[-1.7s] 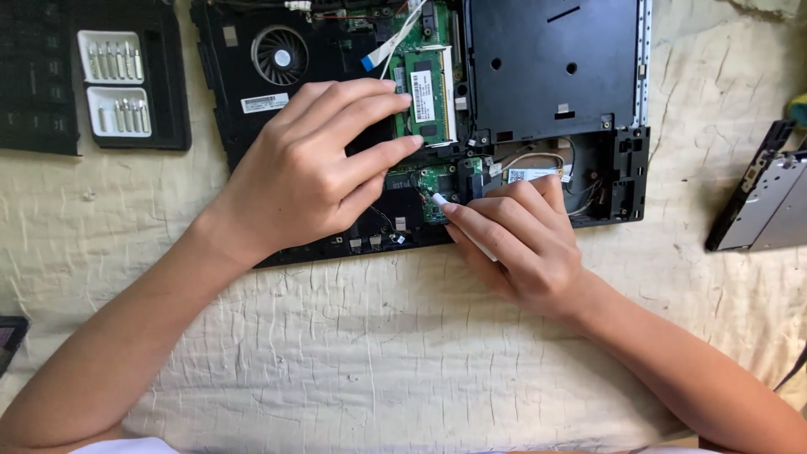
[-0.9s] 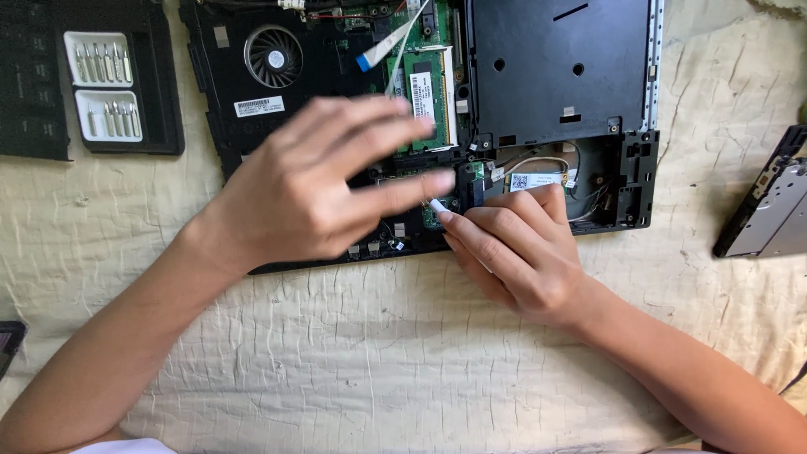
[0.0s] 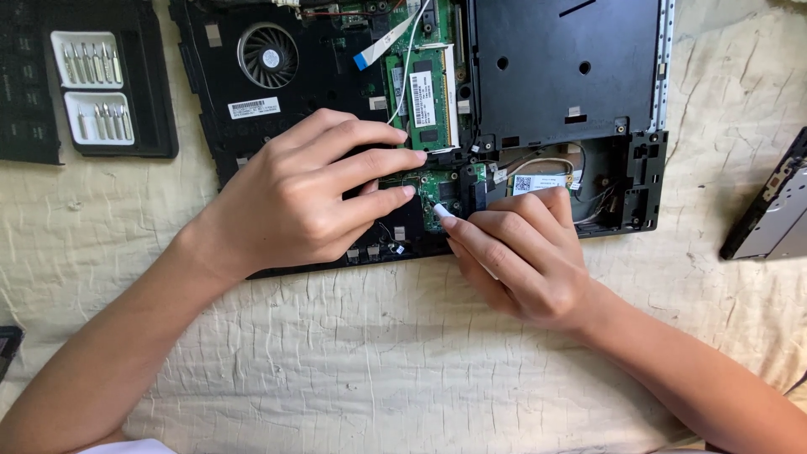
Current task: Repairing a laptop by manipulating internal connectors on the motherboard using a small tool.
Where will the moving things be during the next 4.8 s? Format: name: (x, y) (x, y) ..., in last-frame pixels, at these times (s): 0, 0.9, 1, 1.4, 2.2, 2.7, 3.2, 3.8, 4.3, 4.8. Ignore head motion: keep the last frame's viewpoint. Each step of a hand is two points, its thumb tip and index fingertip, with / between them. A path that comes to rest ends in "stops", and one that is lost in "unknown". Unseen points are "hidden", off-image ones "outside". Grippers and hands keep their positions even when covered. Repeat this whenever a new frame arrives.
right hand: (457, 236)/(444, 216) (456, 236)/(442, 220) (458, 236)/(443, 220) (453, 230)/(441, 218) (457, 229)/(448, 219) (462, 228)/(457, 215) (463, 230)/(457, 216) (463, 234)/(457, 222) stops

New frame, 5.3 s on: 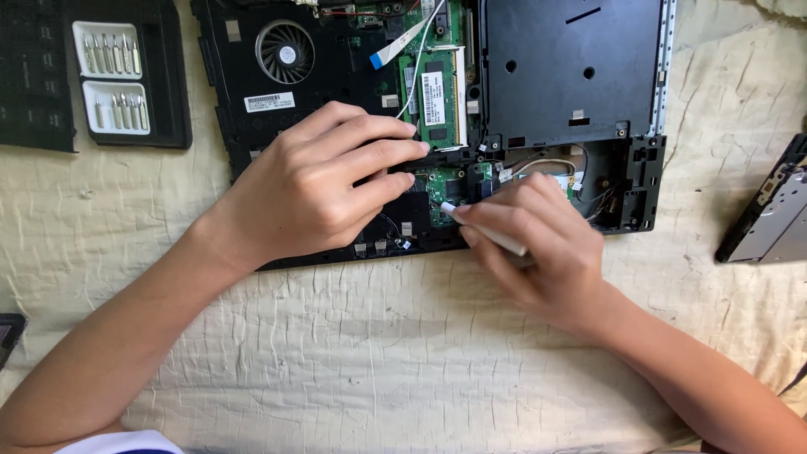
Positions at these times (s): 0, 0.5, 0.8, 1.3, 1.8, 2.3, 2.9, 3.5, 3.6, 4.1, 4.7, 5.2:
small white screwdriver: (484, 228) (488, 211) (489, 208) (489, 208) (493, 214) (493, 217) (478, 256) stops
right hand: (468, 228)/(463, 212) (470, 220)/(466, 200) (473, 216)/(468, 200) (471, 219)/(467, 201) (476, 215)/(473, 206) (476, 217)/(472, 210) (468, 233)/(462, 226) (466, 239)/(460, 235) stops

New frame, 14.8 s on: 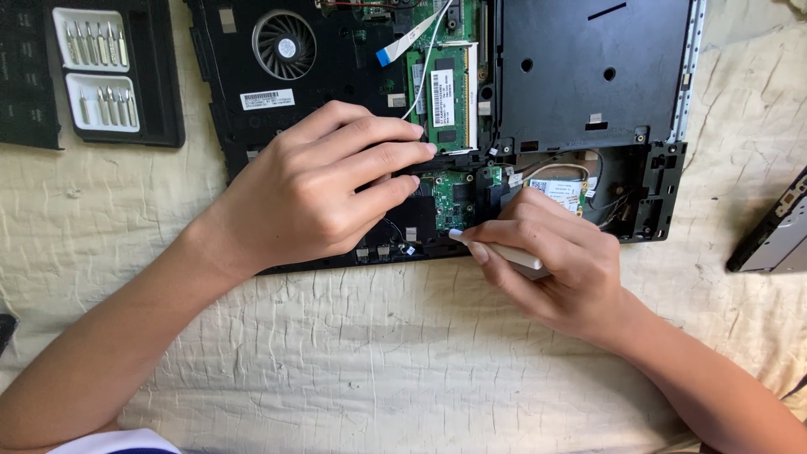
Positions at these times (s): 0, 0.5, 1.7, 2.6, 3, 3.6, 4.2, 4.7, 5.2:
small white screwdriver: (494, 248) (505, 243) (516, 236) (512, 238) stops
right hand: (475, 246)/(474, 239) (485, 240)/(490, 236) (496, 226)/(503, 228) (491, 228)/(495, 228) (490, 228)/(495, 229) (494, 227)/(502, 228) (495, 226)/(500, 225) (495, 232)/(502, 235) (493, 231)/(499, 235)

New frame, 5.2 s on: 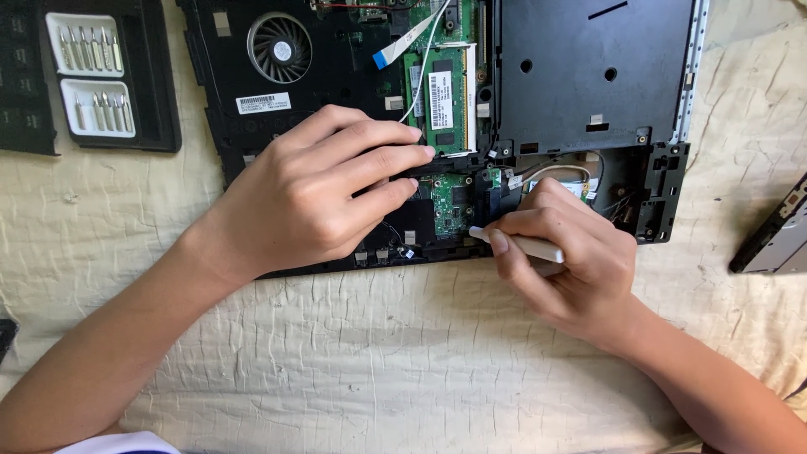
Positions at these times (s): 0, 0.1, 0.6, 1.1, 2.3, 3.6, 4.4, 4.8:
small white screwdriver: (514, 243) (514, 243) (517, 243) (518, 248) (480, 281) (488, 270) (472, 276) (477, 272)
right hand: (493, 232)/(499, 236) (493, 233)/(499, 235) (495, 233)/(503, 239) (500, 236)/(506, 245) (474, 273)/(471, 277) (477, 269)/(483, 269) (459, 272)/(462, 275) (463, 269)/(466, 274)

